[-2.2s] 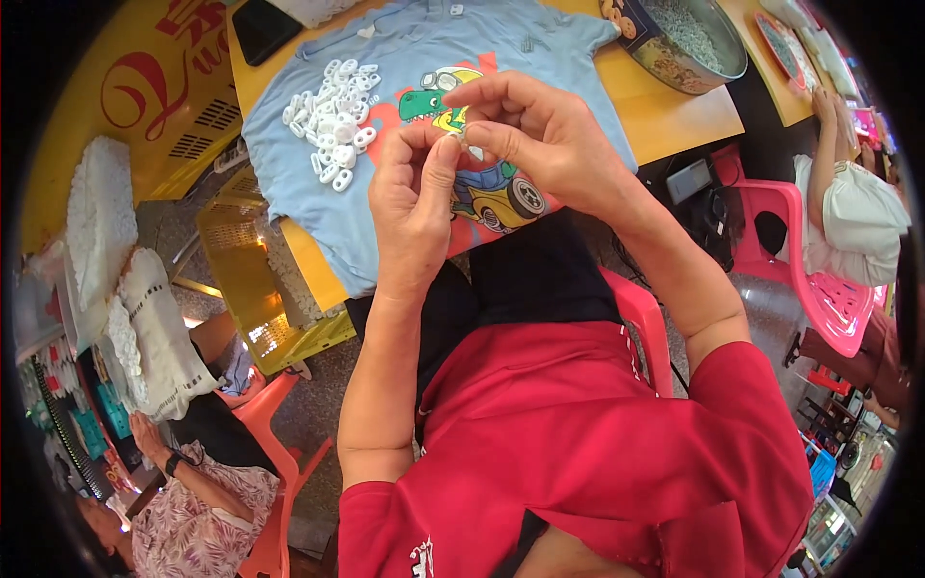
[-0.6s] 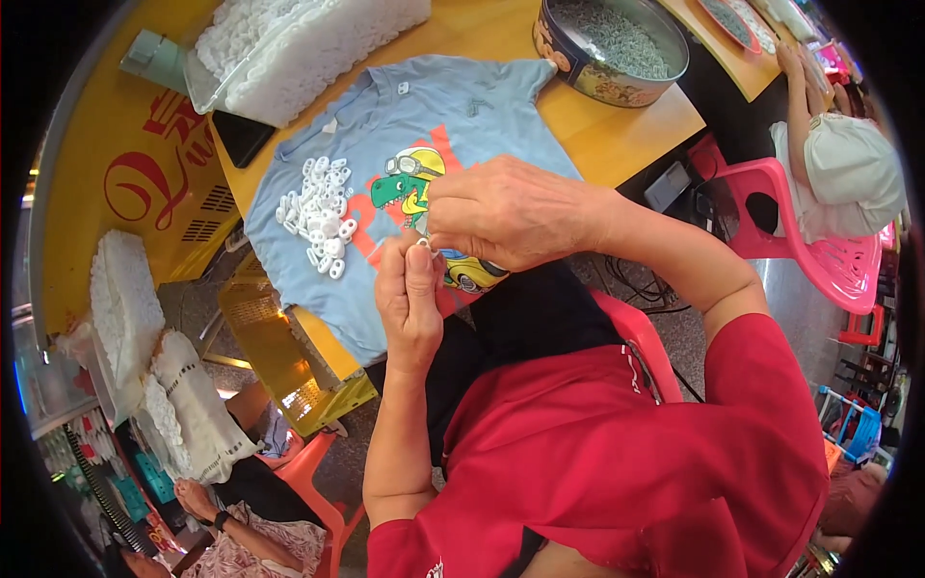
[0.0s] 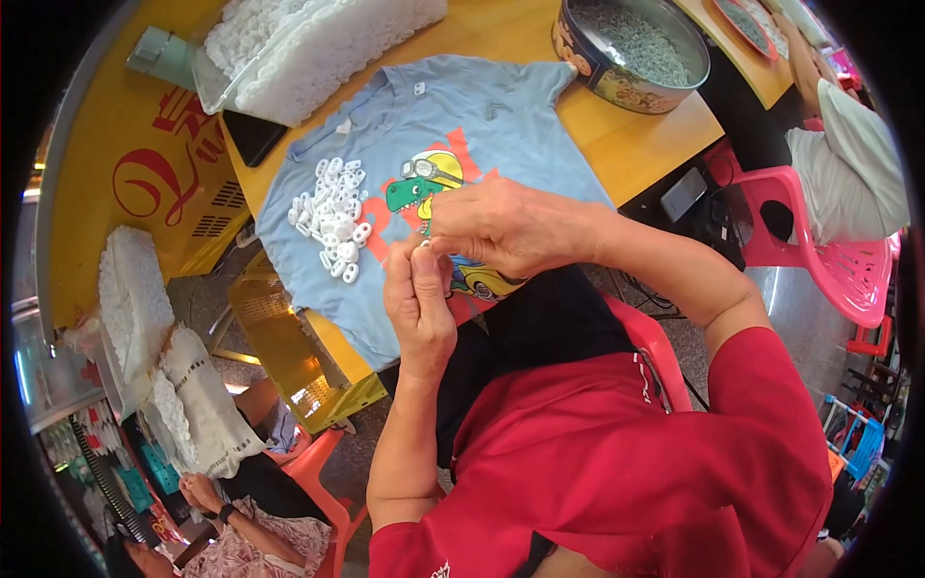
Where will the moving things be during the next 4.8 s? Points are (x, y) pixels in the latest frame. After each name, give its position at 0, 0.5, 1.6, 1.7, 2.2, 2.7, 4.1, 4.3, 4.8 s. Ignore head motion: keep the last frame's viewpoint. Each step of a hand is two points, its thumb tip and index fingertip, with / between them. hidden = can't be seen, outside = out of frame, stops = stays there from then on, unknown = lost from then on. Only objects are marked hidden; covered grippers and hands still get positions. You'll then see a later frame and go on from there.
small white plastic ring insert: (426, 244) (408, 233) (427, 236) (428, 236) (423, 241) (425, 239) (426, 239) (407, 246) (414, 231)
white oval plastic cord-lock shell: hidden hidden hidden hidden hidden hidden (396, 180) (428, 196) (425, 201)
left hand: (422, 249)/(441, 254) (396, 236)/(421, 243) (421, 243)/(440, 254) (421, 244)/(439, 255) (419, 249)/(438, 254) (423, 245)/(440, 248) (421, 247)/(440, 252) (401, 251)/(423, 244) (405, 237)/(429, 231)
right hand: (443, 251)/(456, 239) (420, 225)/(444, 231) (439, 230)/(457, 216) (440, 231)/(457, 219) (436, 239)/(451, 233) (431, 238)/(443, 230) (407, 174)/(389, 177) (433, 184)/(409, 187) (428, 196)/(410, 191)

